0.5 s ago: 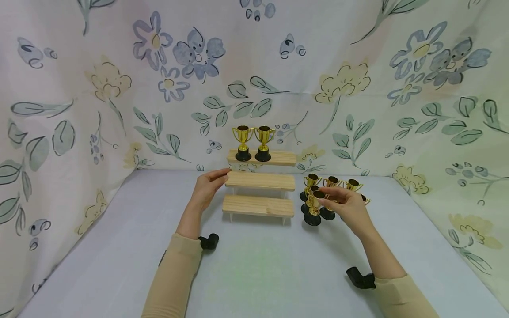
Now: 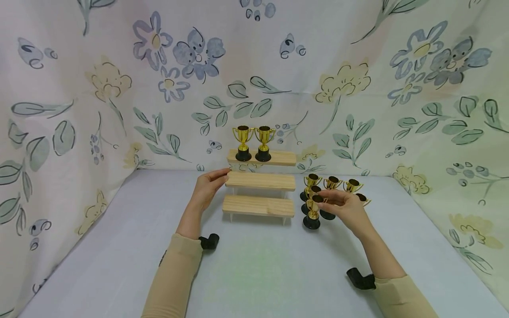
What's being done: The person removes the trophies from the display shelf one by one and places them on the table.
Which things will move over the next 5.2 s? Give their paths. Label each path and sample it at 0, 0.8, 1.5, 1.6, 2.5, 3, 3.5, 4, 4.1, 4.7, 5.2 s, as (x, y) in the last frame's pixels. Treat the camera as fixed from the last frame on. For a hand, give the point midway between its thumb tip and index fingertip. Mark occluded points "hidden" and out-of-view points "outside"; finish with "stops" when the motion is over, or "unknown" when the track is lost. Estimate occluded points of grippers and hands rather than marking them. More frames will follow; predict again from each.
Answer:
right hand: (318, 200) (318, 204) (318, 205) (318, 204) (315, 187) (301, 163) (287, 140) (272, 129) (268, 129) stops

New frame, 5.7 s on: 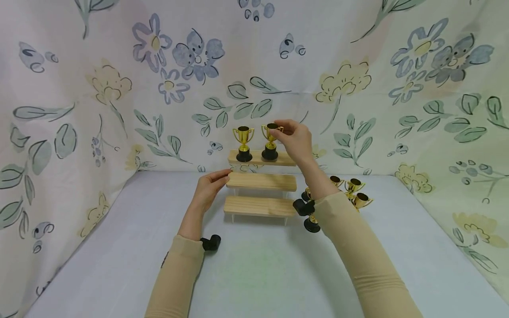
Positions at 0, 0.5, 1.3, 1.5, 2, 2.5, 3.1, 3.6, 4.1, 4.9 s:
small gold trophy with black base: (270, 141) (286, 142) (309, 159) (314, 164) (328, 175) (342, 182) (349, 198) (346, 211) (340, 218) (337, 222)
right hand: (272, 125) (289, 125) (315, 142) (321, 147) (337, 160) (351, 169) (357, 185) (354, 197) (348, 205) (344, 210)

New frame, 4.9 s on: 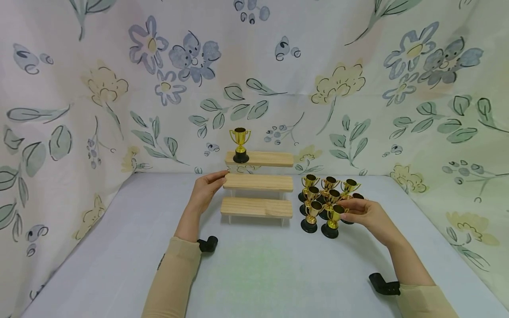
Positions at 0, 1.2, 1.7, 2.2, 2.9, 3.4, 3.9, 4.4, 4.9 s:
small gold trophy with black base: (240, 145) (240, 145) (240, 145) (240, 145) (240, 145) (240, 146) (241, 145) (245, 145) (267, 145)
right hand: (340, 210) (339, 191) (319, 160) (279, 140) (247, 132) (240, 131) (239, 130) (244, 130) (268, 130)

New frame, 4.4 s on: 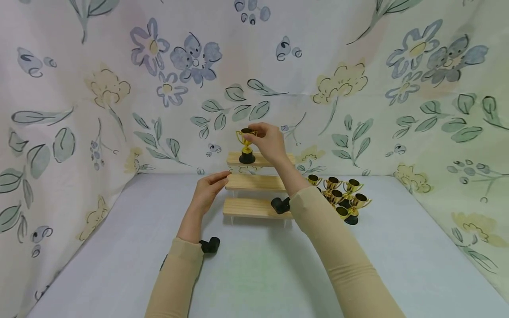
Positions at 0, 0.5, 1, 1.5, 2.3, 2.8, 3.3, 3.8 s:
small gold trophy with black base: (247, 146) (269, 146) (294, 150) (330, 169) (373, 195) (369, 213) (362, 223) (358, 226)
right hand: (246, 130) (269, 130) (298, 133) (337, 155) (384, 183) (379, 200) (370, 211) (367, 214)

